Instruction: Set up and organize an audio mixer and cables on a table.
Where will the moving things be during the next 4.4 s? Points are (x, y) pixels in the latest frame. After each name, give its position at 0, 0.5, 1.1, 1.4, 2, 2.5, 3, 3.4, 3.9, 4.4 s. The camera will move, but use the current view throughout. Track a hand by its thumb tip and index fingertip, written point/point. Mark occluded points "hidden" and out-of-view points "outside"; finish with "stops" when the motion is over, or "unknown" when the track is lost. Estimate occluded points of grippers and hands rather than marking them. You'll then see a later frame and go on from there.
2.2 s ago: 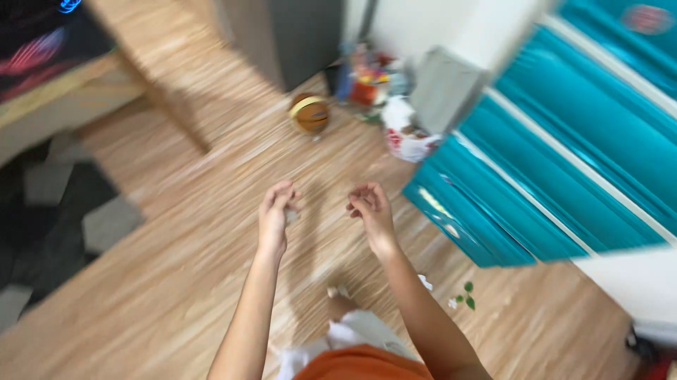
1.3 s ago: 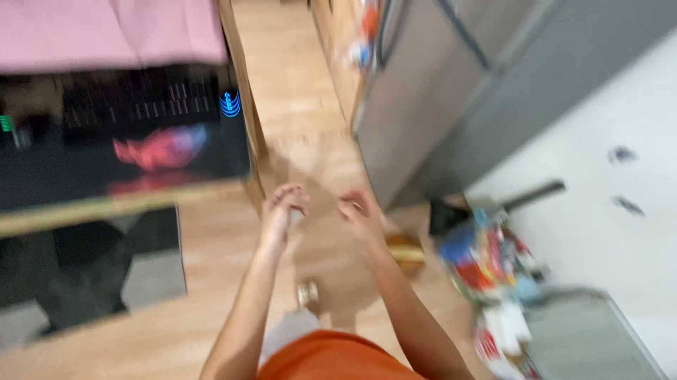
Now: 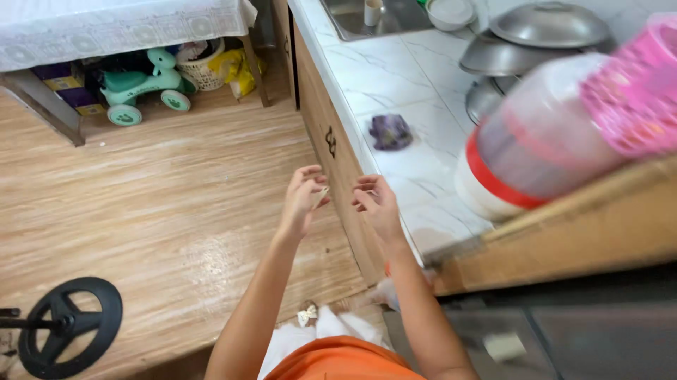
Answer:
small pale scrap: (319, 196) (340, 145) (331, 125) (347, 146) hidden hidden hidden hidden hidden hidden
left hand: (317, 185)/(318, 166) (351, 136)/(349, 129) (344, 125)/(337, 119) (358, 147)/(348, 136) (365, 151)/(363, 134) (317, 141)/(320, 114) (340, 191)/(359, 167) (368, 303)/(400, 287) outside outside
right hand: (357, 191)/(359, 181) (374, 144)/(378, 137) (358, 141)/(363, 135) (367, 167)/(371, 162) (371, 172)/(381, 167) (326, 166)/(348, 163) (348, 235)/(373, 243) (348, 353)/(371, 374) outside outside

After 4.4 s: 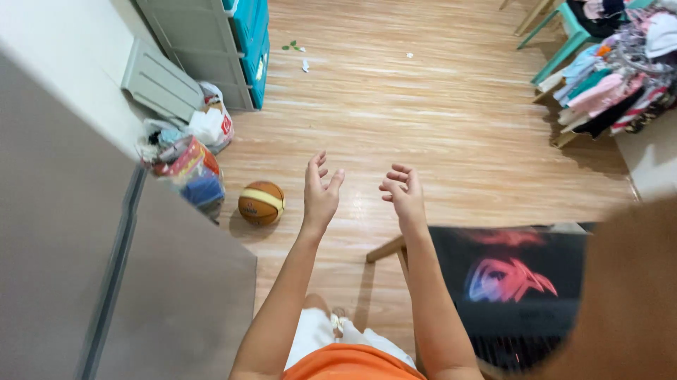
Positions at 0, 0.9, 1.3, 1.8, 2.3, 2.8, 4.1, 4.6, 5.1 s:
left hand: (342, 172)/(323, 152) (341, 13)/outside outside outside outside outside outside outside outside
right hand: (385, 181)/(393, 167) (400, 44)/(409, 37) outside outside outside outside outside outside outside

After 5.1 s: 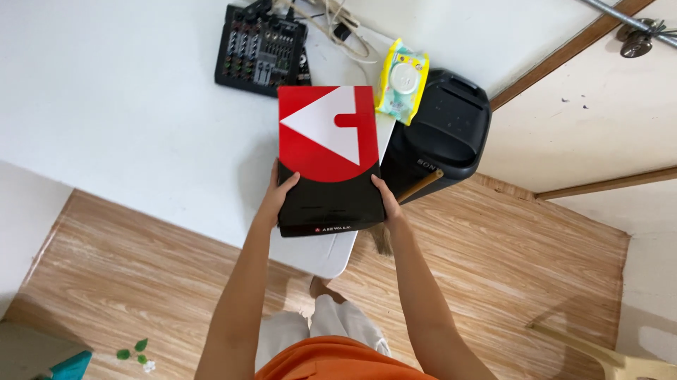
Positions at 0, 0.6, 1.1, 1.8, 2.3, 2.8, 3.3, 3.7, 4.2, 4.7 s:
red and black shoe box: (330, 158) (284, 214) (212, 275) (143, 344) (196, 305) (250, 256) (267, 238) (252, 237) (257, 241) (258, 243)
left hand: (299, 174)/(279, 157) (226, 248)/(225, 222) (143, 360)/(128, 324) outside (141, 359)/(144, 339) (213, 276)/(213, 263) (234, 263)/(227, 254) (236, 266)/(231, 260) stops
right hand: (375, 177)/(362, 182) (322, 261)/(321, 241) (272, 308)/(270, 290) (193, 350)/(192, 339) (229, 325)/(227, 315) (271, 270)/(271, 265) (288, 256)/(288, 252) (238, 285)/(242, 264) (248, 277)/(245, 267) (254, 275)/(251, 268)

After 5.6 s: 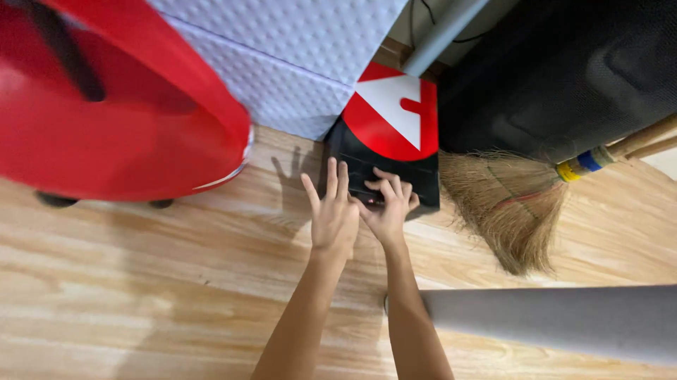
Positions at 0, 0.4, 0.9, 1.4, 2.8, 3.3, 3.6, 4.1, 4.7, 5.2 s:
red and black shoe box: (386, 137) (397, 125) (404, 123) (457, 124) hidden hidden hidden hidden hidden hidden
left hand: (351, 209)/(346, 206) (332, 239)/(320, 186) (353, 250)/(313, 205) (337, 244)/(304, 201) unknown
right hand: (353, 200)/(369, 186) (354, 167)/(375, 162) (369, 154)/(382, 135) (348, 245)/(390, 213) unknown

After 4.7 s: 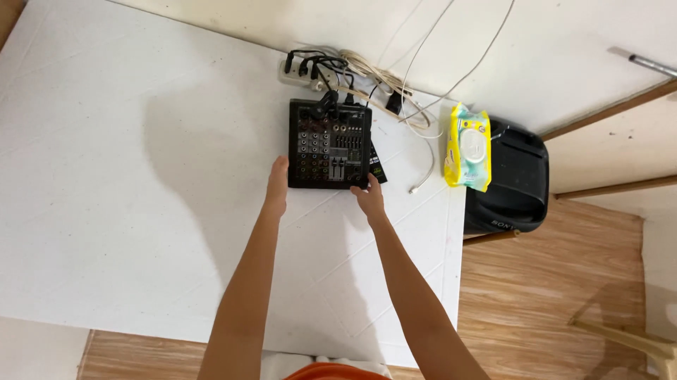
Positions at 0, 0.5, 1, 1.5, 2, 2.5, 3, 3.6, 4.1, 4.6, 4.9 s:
black audio mixer: (329, 145) (326, 153) (306, 146) (302, 151) (299, 149) (301, 137) (298, 144) (301, 145) (300, 143) (295, 132) (295, 132)
black remote control: (377, 164) (377, 164) (377, 164) (377, 164) (377, 164) (377, 164) (377, 164) (357, 172) (359, 178) (282, 164) (230, 126)
white power strip with plugs: (309, 74) (309, 74) (309, 74) (309, 74) (299, 91) (292, 79) stops
left hand: (284, 157)/(282, 157) (282, 148)/(282, 152) (264, 140)/(264, 147) (253, 99)/(253, 103) (259, 79)/(268, 93) (260, 133)/(262, 130) (258, 146)/(257, 133) (257, 168)/(253, 155) (274, 182)/(260, 165) (286, 165)/(276, 154) (244, 132)/(224, 115)
right hand: (351, 185)/(370, 170) (347, 174)/(362, 168) (330, 173)/(344, 164) (327, 153)/(351, 152) (334, 157)/(350, 148) (337, 160)/(352, 148) (341, 155)/(351, 142) (351, 183)/(358, 164) (346, 204)/(365, 189) (294, 191)/(303, 171) (352, 157)/(361, 144)

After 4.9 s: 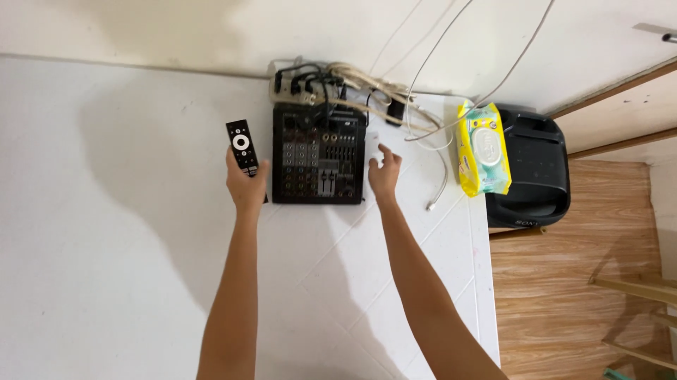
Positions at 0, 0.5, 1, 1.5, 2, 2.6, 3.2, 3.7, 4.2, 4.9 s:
black audio mixer: (318, 154) (318, 154) (318, 154) (318, 154) (318, 154) (314, 153) (330, 161) (334, 153) (336, 154) (328, 145)
black remote control: (245, 156) (308, 143) (269, 162) (246, 154) (242, 149) (251, 154) (257, 159) (253, 136) stops
small black power adapter: (395, 112) (387, 103) (374, 161) (250, 153) (257, 150) (266, 146) stops
white power strip with plugs: (301, 91) (301, 91) (301, 91) (301, 91) (301, 91) (301, 91) (301, 91) (301, 91) (307, 89) (271, 83)
left hand: (263, 161)/(237, 145) (323, 164)/(297, 139) (289, 172)/(263, 152) (249, 165)/(246, 149) (240, 163)/(248, 154) (301, 208)/(265, 168) (295, 203)/(288, 184) (275, 108)/(261, 85) (287, 83)/(273, 64) (250, 60)/(241, 62)
right hand: (373, 160)/(380, 145) (372, 123)/(374, 111) (361, 167)/(383, 156) (250, 161)/(268, 132) (252, 158)/(263, 138) (340, 203)/(359, 181) (358, 191)/(372, 185) (342, 187)/(384, 170) (335, 204)/(382, 174) (324, 194)/(373, 167)

